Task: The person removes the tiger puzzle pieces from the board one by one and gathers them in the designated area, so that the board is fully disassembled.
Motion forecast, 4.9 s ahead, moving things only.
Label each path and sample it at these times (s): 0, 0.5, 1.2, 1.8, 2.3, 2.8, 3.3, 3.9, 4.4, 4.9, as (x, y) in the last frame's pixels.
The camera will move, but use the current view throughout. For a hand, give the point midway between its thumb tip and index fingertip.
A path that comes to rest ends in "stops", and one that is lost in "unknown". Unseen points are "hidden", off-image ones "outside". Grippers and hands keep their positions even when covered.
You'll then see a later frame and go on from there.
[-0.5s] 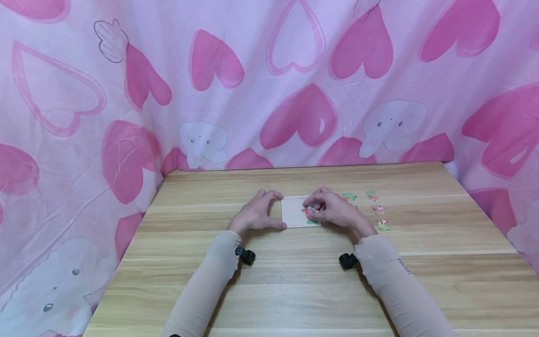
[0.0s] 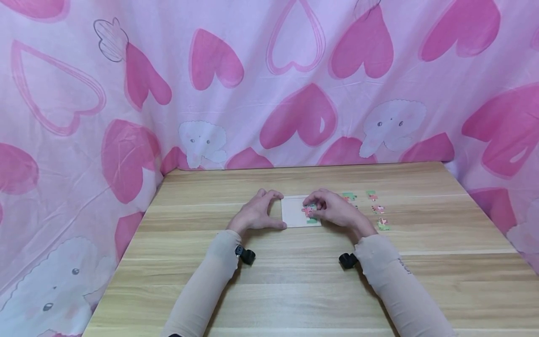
pink-red edge puzzle piece: (309, 210) (309, 210) (311, 203) (336, 196) (334, 208) (333, 212) stops
right hand: (308, 211) (309, 211) (311, 201) (334, 197) (334, 209) (333, 212) (332, 213) (332, 214) (331, 214) (332, 204)

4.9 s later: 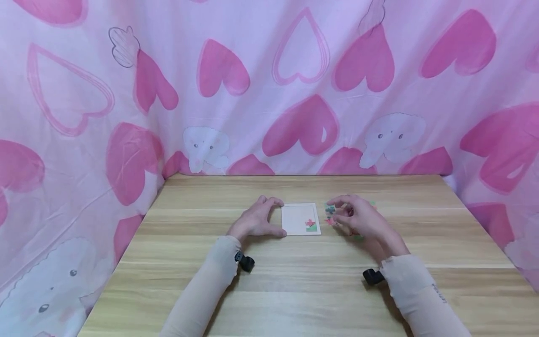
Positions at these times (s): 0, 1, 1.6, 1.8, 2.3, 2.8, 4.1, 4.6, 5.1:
green and pink corner puzzle piece: (311, 226) (311, 226) (311, 226) (311, 226) (311, 226) (312, 225) (311, 223) (313, 218) (324, 206)
right hand: (333, 212) (315, 210) (312, 219) (312, 220) (312, 225) (312, 226) (311, 225) (315, 218) (325, 209)

